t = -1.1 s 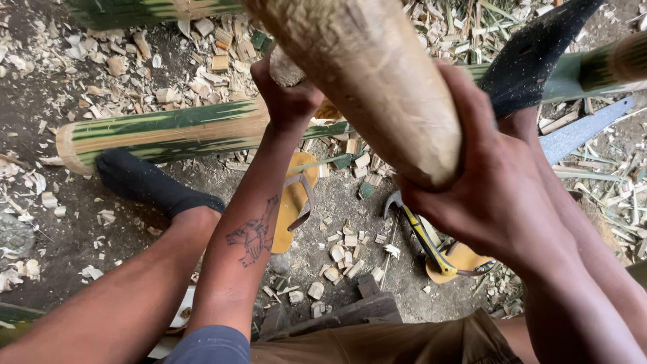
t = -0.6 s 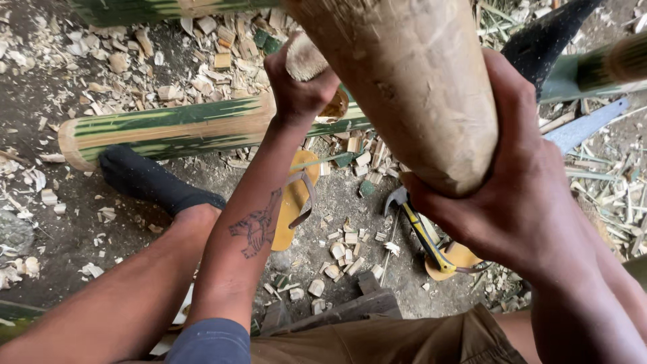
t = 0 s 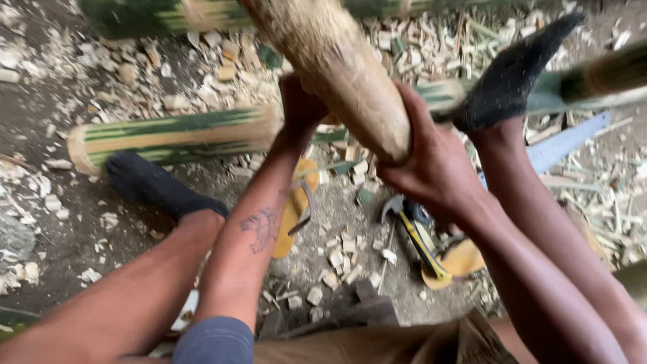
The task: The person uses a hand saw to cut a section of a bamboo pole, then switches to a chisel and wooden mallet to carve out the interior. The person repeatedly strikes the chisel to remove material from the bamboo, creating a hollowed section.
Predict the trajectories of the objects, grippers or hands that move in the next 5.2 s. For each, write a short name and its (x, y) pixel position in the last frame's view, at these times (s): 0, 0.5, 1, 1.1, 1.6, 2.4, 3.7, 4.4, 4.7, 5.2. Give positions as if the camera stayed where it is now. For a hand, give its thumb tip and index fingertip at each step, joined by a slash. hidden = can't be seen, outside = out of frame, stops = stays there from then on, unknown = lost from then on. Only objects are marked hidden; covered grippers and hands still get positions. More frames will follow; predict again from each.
wooden log mallet: (344, 76) (435, 87) (412, 84) (388, 86) (350, 82) (423, 86) (439, 120) (384, 100) (438, 118) (380, 124)
wooden-handled chisel: (306, 93) (276, 76) (297, 72) (302, 71) (309, 81) (296, 100) (341, 68) (330, 73) (326, 90) (281, 56)
left hand: (345, 79)/(332, 82) (283, 46)/(285, 51) (315, 58)/(314, 52) (322, 54)/(319, 56) (345, 61)/(336, 64) (326, 89)/(321, 78) (364, 68)/(362, 52) (368, 71)/(362, 66) (339, 78)/(333, 67) (300, 34)/(285, 31)
right hand: (383, 166)/(404, 72) (416, 178)/(482, 76) (402, 171)/(459, 65) (392, 166)/(432, 56) (382, 166)/(402, 52) (412, 178)/(472, 66) (423, 214)/(486, 138) (385, 174)/(441, 96) (412, 209)/(469, 141) (381, 208)/(414, 162)

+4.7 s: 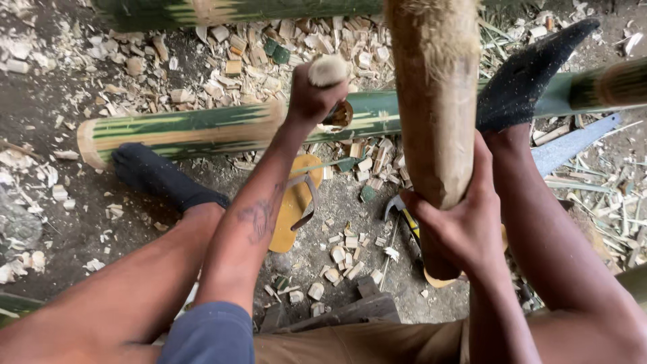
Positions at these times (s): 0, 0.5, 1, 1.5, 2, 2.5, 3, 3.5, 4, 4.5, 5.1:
wooden log mallet: (438, 111) (381, 120) (382, 123) (434, 107) (441, 90) (483, 78) (406, 66) (496, 94) (486, 105) (393, 69) (511, 71)
wooden-handled chisel: (330, 85) (286, 49) (343, 39) (343, 41) (343, 39) (344, 73) (335, 82) (311, 60) (315, 68) (311, 71) (322, 78)
left hand: (343, 73)/(337, 63) (305, 27)/(291, 25) (369, 19)/(358, 21) (365, 20)/(352, 28) (362, 33)/(353, 26) (357, 68)/(352, 55) (348, 88)/(343, 76) (334, 47)/(324, 39) (337, 54)/(329, 50) (334, 57)/(321, 43) (344, 68)/(334, 57)
right hand: (411, 199)/(468, 134) (381, 203)/(413, 158) (378, 200)/(409, 156) (412, 192)/(458, 130) (425, 169)/(475, 83) (493, 132)/(479, 109) (445, 148)/(457, 114) (444, 218)/(520, 130) (444, 215)/(518, 127) (426, 174)/(465, 68) (452, 166)/(536, 24)

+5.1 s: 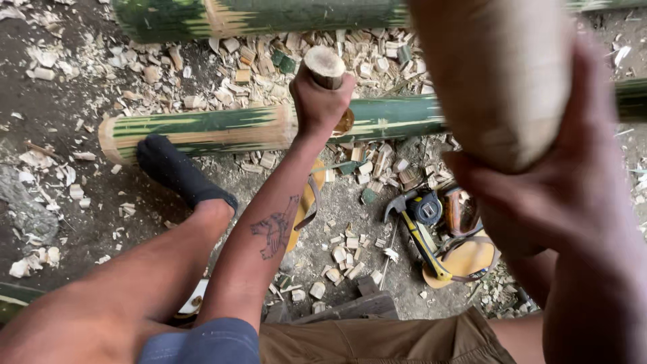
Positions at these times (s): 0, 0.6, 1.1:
wooden log mallet: (495, 76) (426, 78) (486, 112)
wooden-handled chisel: (327, 81) (339, 73) (368, 78)
left hand: (348, 72)/(339, 62) (350, 73)/(344, 66) (388, 87)/(372, 58)
right hand: (443, 163)/(516, 34) (401, 175)/(436, 84) (444, 219)/(503, 143)

